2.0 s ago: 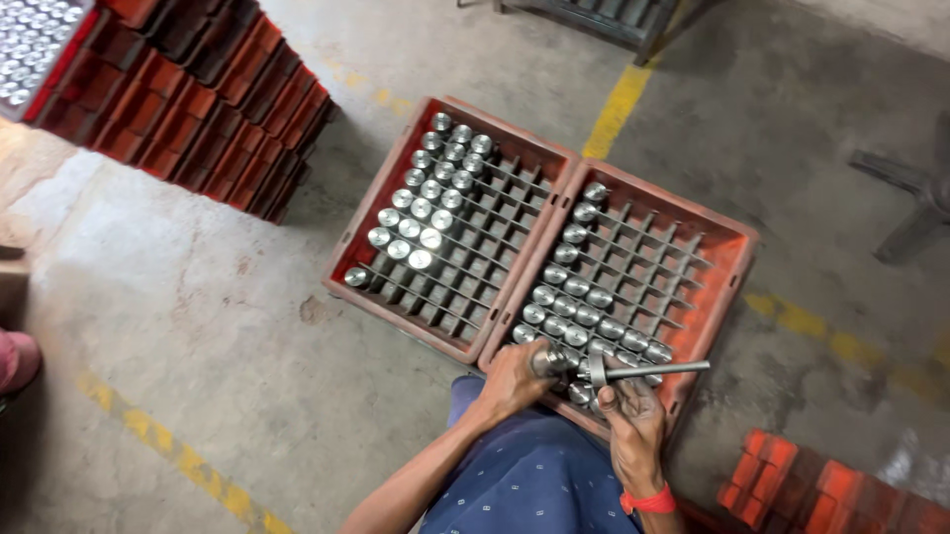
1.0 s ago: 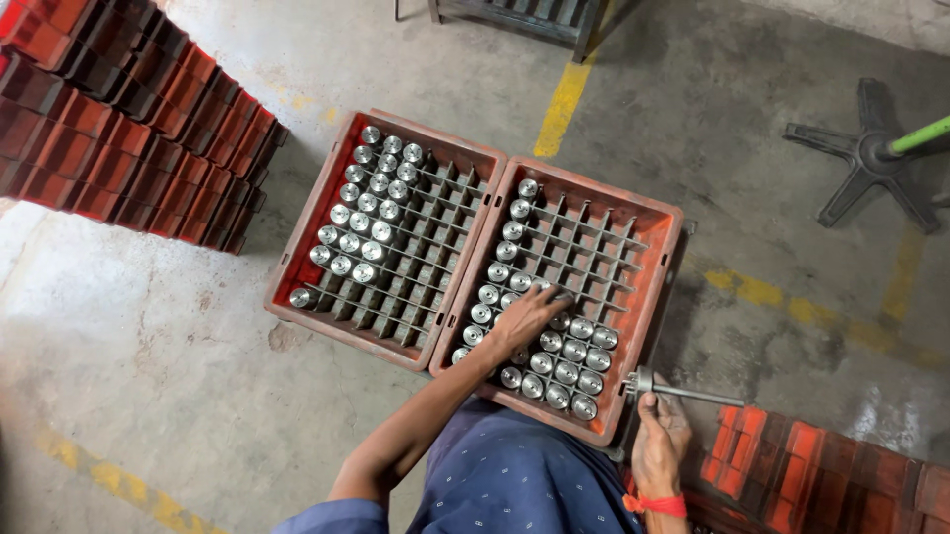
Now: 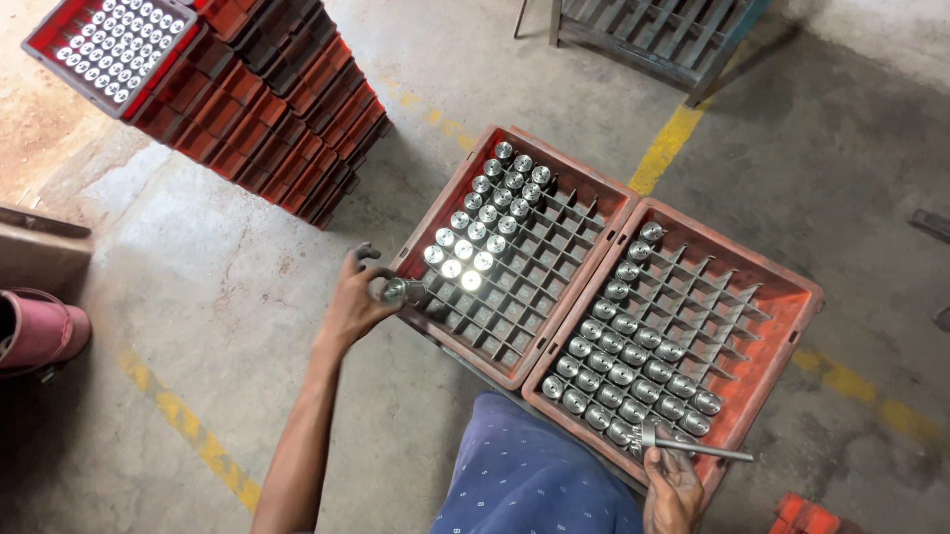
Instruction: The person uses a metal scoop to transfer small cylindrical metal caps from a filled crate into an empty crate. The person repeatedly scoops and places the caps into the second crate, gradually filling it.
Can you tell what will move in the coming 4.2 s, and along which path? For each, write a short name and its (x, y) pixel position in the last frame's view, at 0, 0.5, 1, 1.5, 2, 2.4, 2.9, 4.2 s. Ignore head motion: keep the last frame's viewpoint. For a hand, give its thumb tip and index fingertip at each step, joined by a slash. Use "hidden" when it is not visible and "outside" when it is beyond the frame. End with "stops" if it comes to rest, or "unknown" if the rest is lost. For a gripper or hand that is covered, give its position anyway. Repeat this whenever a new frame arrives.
metal pronged tool with rod handle: (680, 444) (654, 418) (686, 452) (721, 474) (699, 453) (656, 431) (671, 444) (730, 487)
shiny metal cylinder: (401, 292) (605, 417) (642, 447) (692, 366) stops
shiny metal cylinder: (471, 280) (471, 280) (471, 280) (471, 280) (470, 280) (488, 296) (623, 440) (717, 381)
left hand: (402, 303)/(386, 280) (593, 428)/(595, 401) (627, 468)/(623, 422) (626, 383)/(651, 357) (465, 291)/(462, 265) (515, 313)/(503, 296) (606, 454)/(610, 424) (595, 362)/(605, 346)
right hand: (649, 453)/(661, 433) (624, 433)/(635, 404) (663, 459)/(670, 436) (698, 478)/(701, 461) (674, 459)/(688, 439) (629, 442)/(638, 420) (642, 452)/(655, 422) (703, 489)/(712, 471)

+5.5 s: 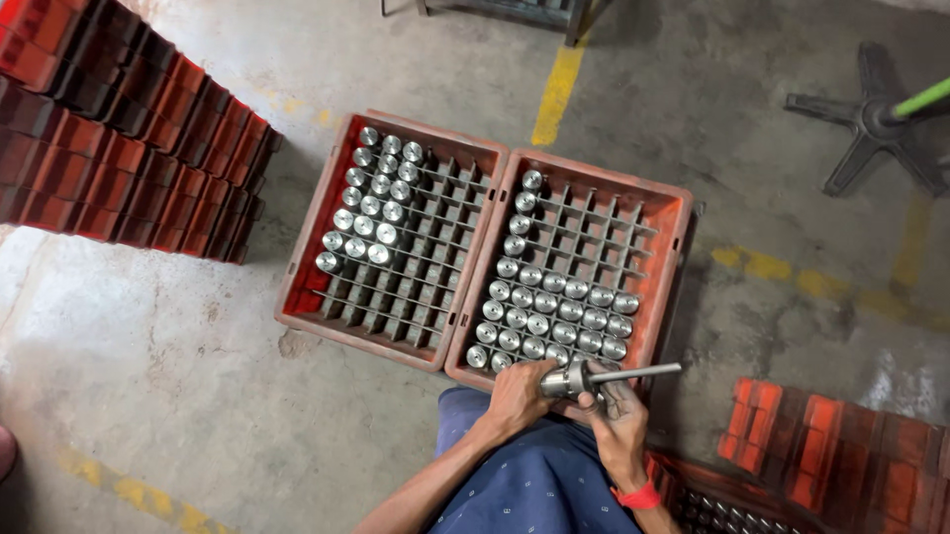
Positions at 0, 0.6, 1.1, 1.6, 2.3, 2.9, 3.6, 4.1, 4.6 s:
metal pronged tool with rod handle: (606, 377) (702, 382) (685, 395) (642, 364) (609, 371) (690, 383) (674, 391) (635, 375) (606, 361)
shiny metal cylinder: (555, 383) (553, 320) (536, 252) stops
shiny metal cylinder: (327, 263) (327, 263) (327, 263) (332, 264) (547, 382) (557, 327) (559, 259) stops
shiny metal cylinder: (378, 254) (378, 254) (378, 254) (378, 254) (378, 254) (378, 254) (378, 254) (368, 253) (544, 369)
left hand: (558, 398)/(558, 371) (552, 341)/(540, 308) (472, 288)/(480, 258) (364, 268)/(343, 250) (561, 400)/(559, 376) (567, 348)/(555, 313) (424, 268)/(415, 247) (401, 271)/(385, 245) (557, 383)/(552, 360)
right hand: (583, 395)/(590, 363) (678, 388)/(685, 372) (657, 401)/(655, 382) (628, 377)/(634, 351) (585, 391)/(590, 359) (661, 392)/(671, 368) (647, 398)/(655, 378) (611, 388)/(618, 366) (580, 382)/(588, 348)

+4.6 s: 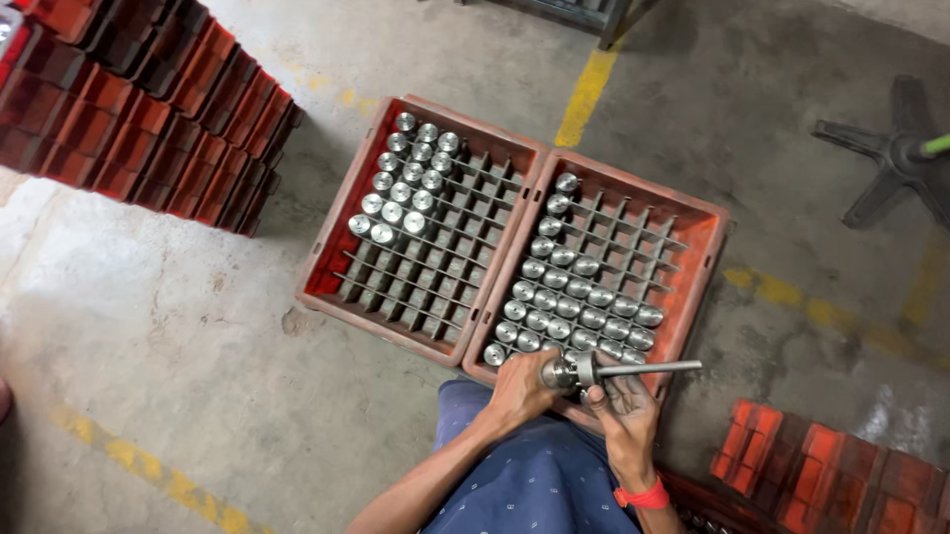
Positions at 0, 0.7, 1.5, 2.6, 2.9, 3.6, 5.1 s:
metal pronged tool with rod handle: (617, 371) (699, 396) (674, 402) (618, 405) (658, 406) (684, 422) (617, 401)
shiny metal cylinder: (558, 374) (581, 318) (609, 275) stops
shiny metal cylinder: (382, 233) (382, 233) (393, 236) (575, 406) (586, 391) (633, 284) (633, 284)
shiny metal cylinder: (359, 224) (359, 224) (359, 224) (359, 224) (359, 224) (359, 224) (578, 403)
left hand: (564, 387)/(561, 364) (584, 339)/(574, 299) (404, 244)/(389, 216) (565, 418)/(569, 396) (581, 409)/(578, 378) (547, 303)/(565, 279) (576, 420)/(574, 393)
right hand: (590, 389)/(600, 356) (670, 403)/(684, 380) (649, 404)/(658, 382) (593, 422)/(603, 387) (632, 417)/(643, 394) (657, 426)/(669, 407) (591, 418)/(601, 382)

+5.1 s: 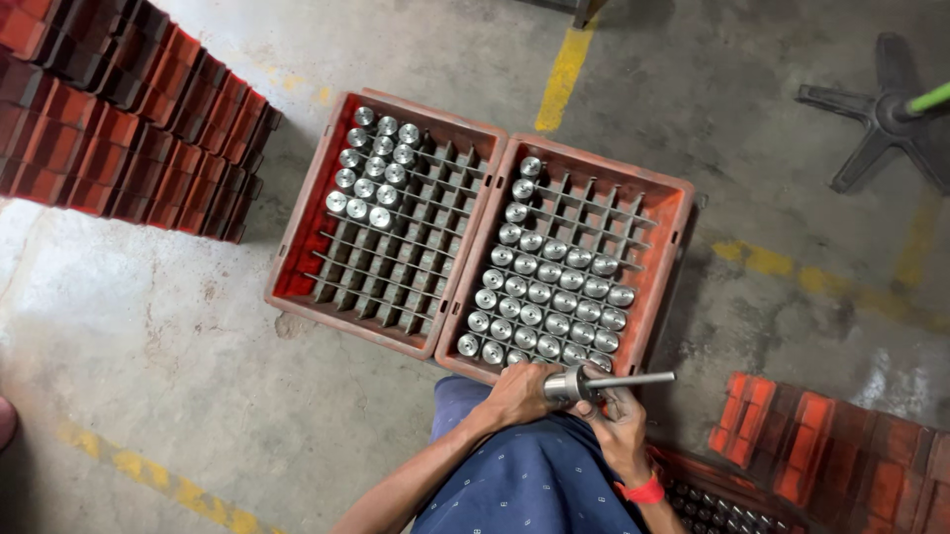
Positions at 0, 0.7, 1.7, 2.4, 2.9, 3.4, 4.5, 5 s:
metal pronged tool with rod handle: (603, 383) (673, 389) (617, 365) (608, 371) (709, 388) (687, 400) (596, 351) (661, 361)
shiny metal cylinder: (560, 387) (628, 271) stops
shiny metal cylinder: (380, 217) (380, 217) (397, 252) (559, 384) (536, 228) (538, 220) stops
shiny metal cylinder: (356, 208) (356, 208) (356, 208) (356, 208) (356, 208) (356, 208) (533, 367) (543, 347)
left hand: (564, 404)/(562, 377) (592, 286)/(623, 262) (449, 250)/(446, 255) (570, 403)/(566, 371) (530, 246)/(541, 205) (439, 233)/(437, 215) (543, 382)/(536, 359) (535, 359)/(540, 334)
right hand: (578, 401)/(587, 365) (645, 396)/(657, 377) (594, 377)/(604, 355) (586, 392)/(593, 360) (682, 394)/(691, 371) (648, 396)/(651, 373) (575, 373)/(579, 341) (632, 375)/(642, 349)

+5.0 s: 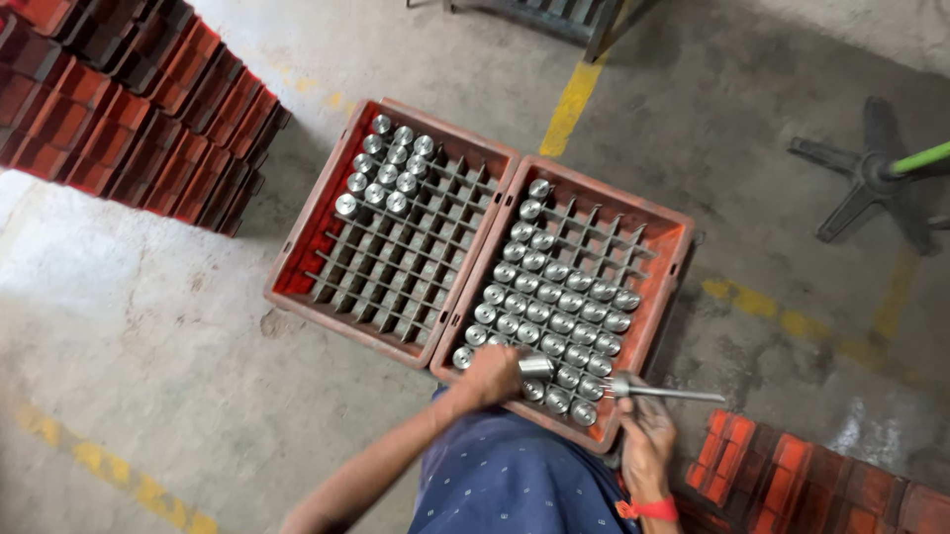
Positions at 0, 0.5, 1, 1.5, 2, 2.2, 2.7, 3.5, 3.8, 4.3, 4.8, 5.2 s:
metal pronged tool with rod handle: (647, 390) (661, 413) (642, 413) (616, 407) (583, 376) (587, 399) (612, 403) (616, 388) (624, 393) (692, 401) (642, 415) (605, 402)
shiny metal cylinder: (534, 366) (548, 211) (551, 220) stops
shiny metal cylinder: (346, 205) (346, 205) (353, 206) (331, 211) (524, 385) (540, 404) (570, 403) (577, 404) (582, 403) (544, 229) (544, 199) (544, 199)
left hand: (523, 379)/(530, 354) (546, 205)/(550, 199) (376, 219)/(357, 192) (369, 226)/(347, 210) (529, 410)/(538, 383) (545, 427)/(549, 400) (559, 425)/(568, 399) (571, 428)/(573, 407) (583, 425)/(583, 399) (546, 256)/(529, 224) (493, 236)/(490, 221) (432, 221)/(413, 195)
right hand: (619, 402)/(630, 377) (633, 408)/(647, 387) (610, 384)/(621, 365) (598, 381)/(610, 362) (563, 395)/(567, 367) (565, 420)/(572, 382) (582, 416)/(597, 388) (594, 408)/(600, 376) (596, 412)/(606, 378) (667, 409)/(675, 391) (637, 426)/(630, 395) (593, 403)/(597, 377)

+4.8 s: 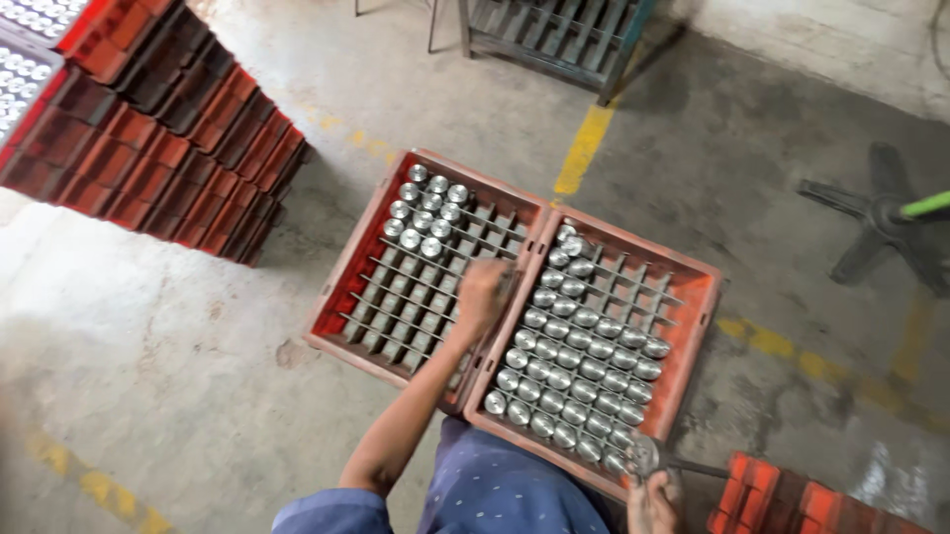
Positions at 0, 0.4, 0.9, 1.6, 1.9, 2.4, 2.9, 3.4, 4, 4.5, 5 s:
metal pronged tool with rod handle: (665, 460) (626, 444) (607, 408) (624, 442) (703, 459) (680, 463) (643, 454) (613, 404) (668, 430) (673, 462) (666, 456)
shiny metal cylinder: (430, 246) (436, 255) (535, 405) (595, 455) (587, 348) (596, 297) stops
shiny metal cylinder: (410, 237) (410, 237) (410, 237) (410, 237) (410, 237) (410, 237) (415, 242) (540, 401) (569, 400) (593, 271) (617, 275)
left hand: (515, 275)/(513, 261) (455, 259)/(438, 234) (549, 414)/(545, 392) (590, 478)/(585, 437) (583, 361)/(565, 328) (509, 294)/(513, 273) (424, 251)/(412, 220) (550, 415)/(546, 396) (581, 428)/(572, 381) (565, 284)/(590, 265) (414, 234)/(392, 209)
right hand: (660, 471)/(652, 437) (614, 446)/(616, 418) (582, 429)/(588, 399) (598, 463)/(606, 429) (678, 461)/(689, 442) (671, 470)/(664, 455) (622, 458)/(629, 439) (588, 430)/(597, 400) (640, 443)/(649, 419) (649, 466)/(653, 452) (638, 446)/(646, 431)

